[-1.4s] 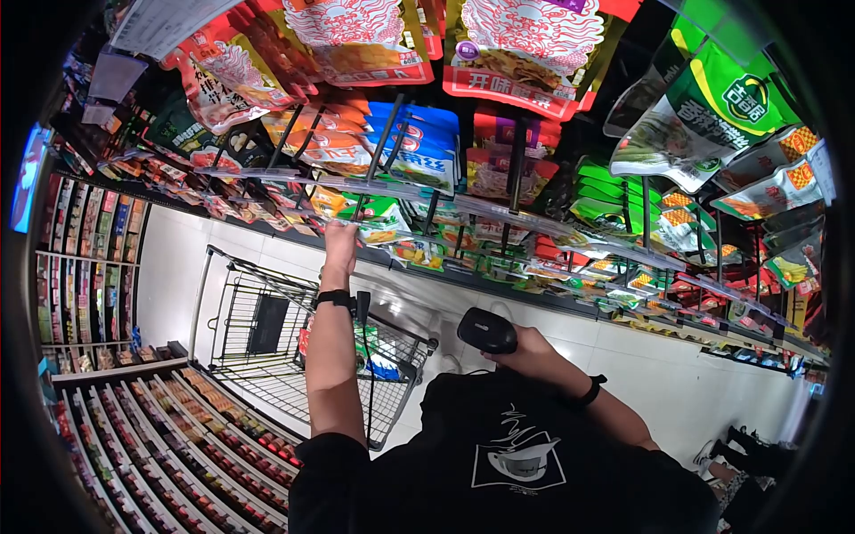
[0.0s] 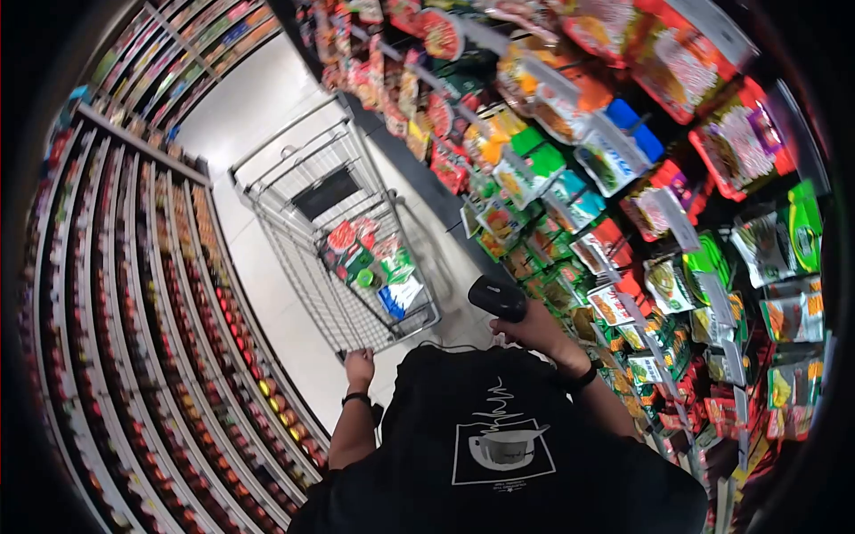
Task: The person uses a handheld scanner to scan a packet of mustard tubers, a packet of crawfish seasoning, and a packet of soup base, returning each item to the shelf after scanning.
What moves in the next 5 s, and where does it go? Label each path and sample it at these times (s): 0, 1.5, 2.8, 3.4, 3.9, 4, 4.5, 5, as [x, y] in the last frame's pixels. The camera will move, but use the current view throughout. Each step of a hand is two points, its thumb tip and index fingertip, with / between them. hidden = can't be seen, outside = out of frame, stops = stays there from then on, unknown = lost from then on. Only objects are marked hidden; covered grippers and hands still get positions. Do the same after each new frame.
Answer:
black handheld barcode scanner: [497, 298] [459, 379] [424, 467] [255, 430] [231, 389] [225, 372] [201, 294] [207, 255]
left hand: [370, 348]/[369, 354] [380, 354]/[380, 341] [312, 456]/[312, 452] [273, 457]/[276, 458] [244, 394]/[248, 393] [237, 382]/[241, 380] [201, 352]/[203, 352] [204, 295]/[204, 297]
right hand: [494, 326]/[495, 314] [448, 391]/[450, 389] [414, 479]/[417, 475] [255, 444]/[259, 441] [228, 403]/[234, 402] [222, 386]/[228, 386] [196, 307]/[202, 308] [198, 266]/[203, 269]

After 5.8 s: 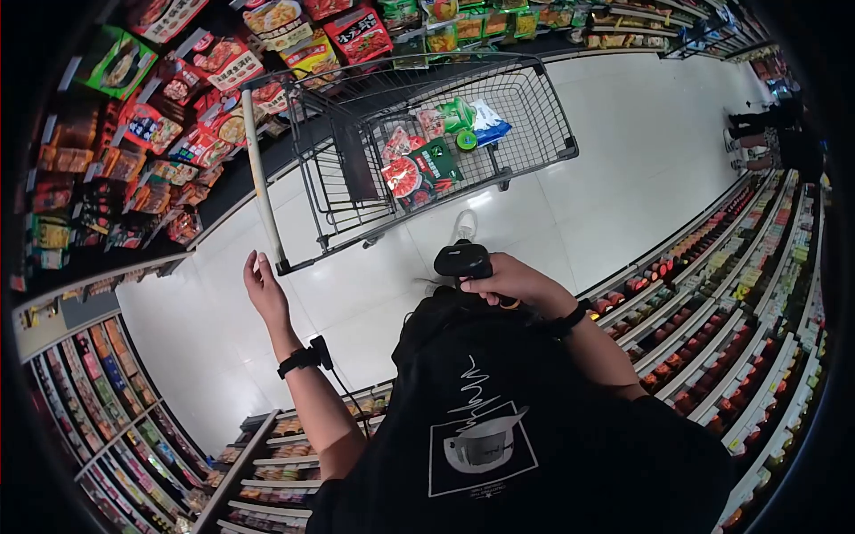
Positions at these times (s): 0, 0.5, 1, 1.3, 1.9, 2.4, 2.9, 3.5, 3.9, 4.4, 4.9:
black handheld barcode scanner: [462, 262] [475, 186] [484, 177] [488, 165] [483, 160] [487, 158] [484, 158] [503, 144] [517, 146] [535, 184] [536, 269]
left hand: [262, 256]/[257, 253] [282, 228]/[284, 245] [283, 236]/[285, 247] [282, 235]/[285, 245] [282, 237]/[283, 246] [281, 238]/[283, 247] [281, 236]/[283, 245] [285, 241]/[262, 242] [288, 225]/[255, 213] [341, 173]/[328, 152] [380, 148]/[366, 124]
right hand: [466, 288]/[466, 286] [480, 208]/[483, 211] [490, 193]/[490, 198] [493, 183]/[494, 188] [489, 175]/[490, 180] [492, 173]/[493, 178] [490, 175]/[492, 180] [506, 161]/[506, 166] [515, 164]/[513, 168] [521, 195]/[518, 197] [521, 275]/[519, 276]

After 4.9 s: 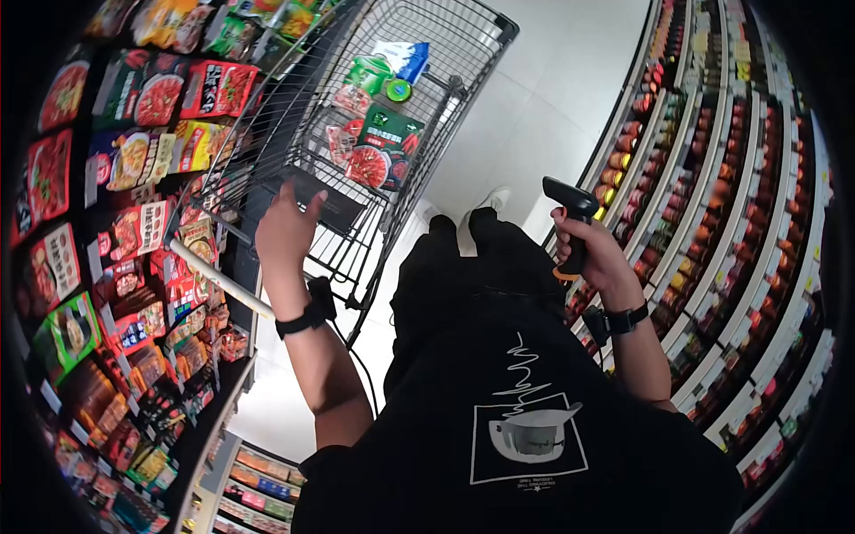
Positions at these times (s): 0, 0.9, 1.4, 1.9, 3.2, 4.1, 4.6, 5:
black handheld barcode scanner: [570, 200] [607, 211] [605, 216] [598, 208] [544, 206] [439, 319] [465, 282] [423, 226]
dark green crawfish seasoning packet: [379, 147] [379, 147] [371, 142] [366, 147] [215, 407] [244, 347] [262, 257] [287, 280]
left hand: [323, 194]/[290, 180] [364, 160]/[346, 155] [365, 161]/[349, 151] [365, 166]/[326, 155] [208, 373]/[232, 366] [268, 335]/[298, 321] [257, 281]/[256, 265] [273, 324]/[266, 295]
right hand: [560, 218]/[557, 217] [600, 222]/[596, 222] [597, 226]/[594, 225] [591, 217]/[587, 217] [543, 256]/[535, 240] [449, 369]/[450, 326] [467, 331]/[474, 309] [420, 278]/[413, 256]

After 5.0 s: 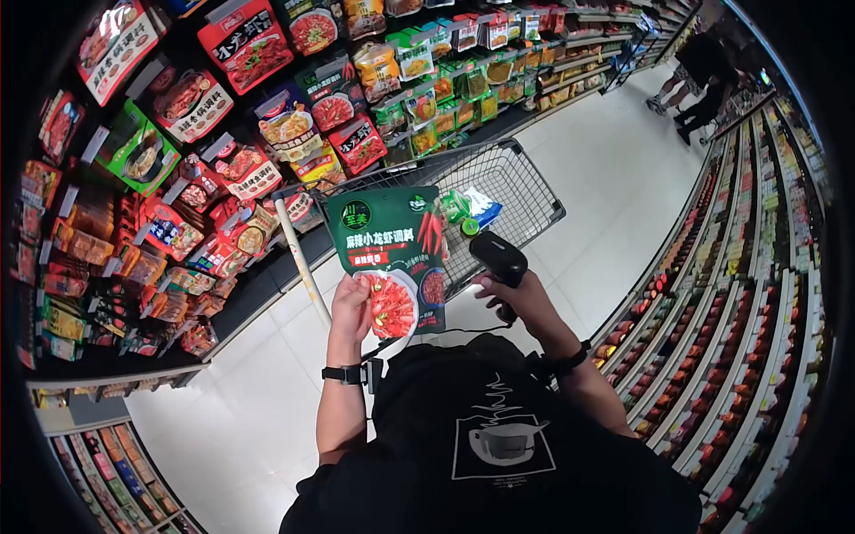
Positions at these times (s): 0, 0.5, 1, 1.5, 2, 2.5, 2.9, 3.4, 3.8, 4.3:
black handheld barcode scanner: [498, 258] [485, 258] [545, 267] [589, 238] [581, 233] [560, 240] [514, 277] [477, 255] [489, 176] [523, 151]
dark green crawfish seasoning packet: [390, 260] [422, 294] [470, 297] [508, 263] [501, 259] [481, 272] [460, 298] [426, 281] [376, 162] [341, 101]
left hand: [365, 275]/[372, 258] [405, 326]/[409, 304] [463, 301]/[461, 288] [506, 305]/[501, 287] [480, 296]/[487, 286] [467, 295]/[460, 274] [412, 294]/[408, 286] [383, 263]/[382, 257] [346, 153]/[341, 151] [335, 95]/[327, 97]
right hand: [485, 283]/[481, 277] [469, 291]/[472, 273] [530, 296]/[531, 275] [562, 267]/[571, 244] [559, 260]/[563, 241] [540, 271]/[541, 253] [509, 309]/[504, 282] [467, 283]/[465, 258] [477, 194]/[475, 187] [509, 165]/[505, 153]

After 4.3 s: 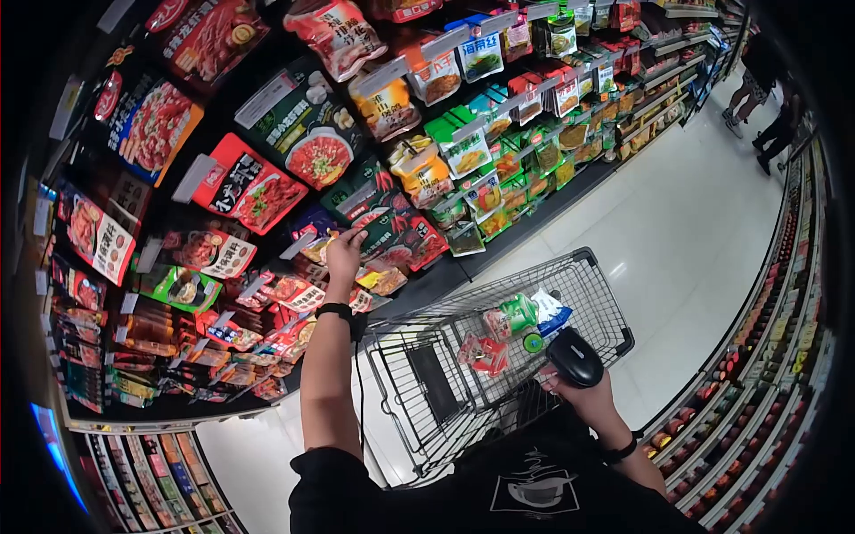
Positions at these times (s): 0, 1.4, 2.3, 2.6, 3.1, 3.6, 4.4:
black handheld barcode scanner: [574, 358] [577, 347] [586, 352] [588, 361] [588, 407] [603, 444] [641, 429]
dark green crawfish seasoning packet: [378, 227] [378, 213] stops
left hand: [366, 232]/[359, 231] [340, 207]/[345, 195] [338, 215]/[330, 201] [375, 289]/[370, 270] [404, 421]/[407, 412] [396, 426]/[404, 416] [469, 359]/[477, 343]
right hand: [552, 381]/[553, 356] [563, 365]/[561, 351] [569, 371]/[568, 355] [568, 381]/[567, 366] [576, 410]/[569, 410] [589, 448]/[588, 445] [628, 439]/[627, 436]

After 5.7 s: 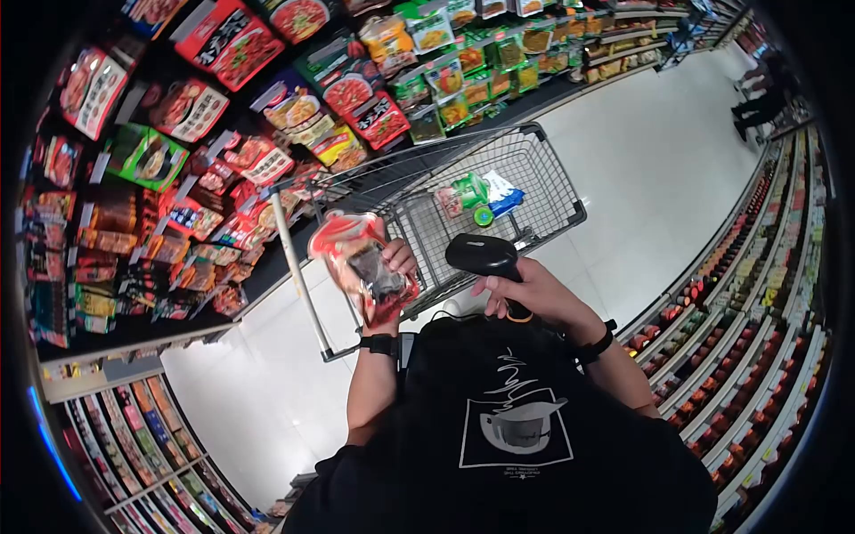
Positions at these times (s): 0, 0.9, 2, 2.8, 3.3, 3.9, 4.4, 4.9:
black handheld barcode scanner: [482, 256] [447, 260] [425, 304] [436, 303] [478, 276] [542, 261] [533, 270] [527, 274]
red and white soup base packet: [365, 262] [373, 281] [361, 331] [363, 322] [387, 291] [459, 261] [448, 277] [413, 265]
left hand: [368, 250]/[383, 222] [332, 279]/[353, 275] [326, 342]/[328, 330] [324, 333]/[330, 320] [346, 295]/[357, 286] [437, 250]/[437, 247] [420, 266]/[422, 261] [377, 265]/[379, 254]
right hand: [487, 281]/[478, 274] [451, 296]/[458, 292] [433, 332]/[435, 326] [439, 332]/[441, 325] [479, 307]/[479, 302] [535, 289]/[536, 290] [526, 300]/[528, 300] [519, 304]/[522, 303]

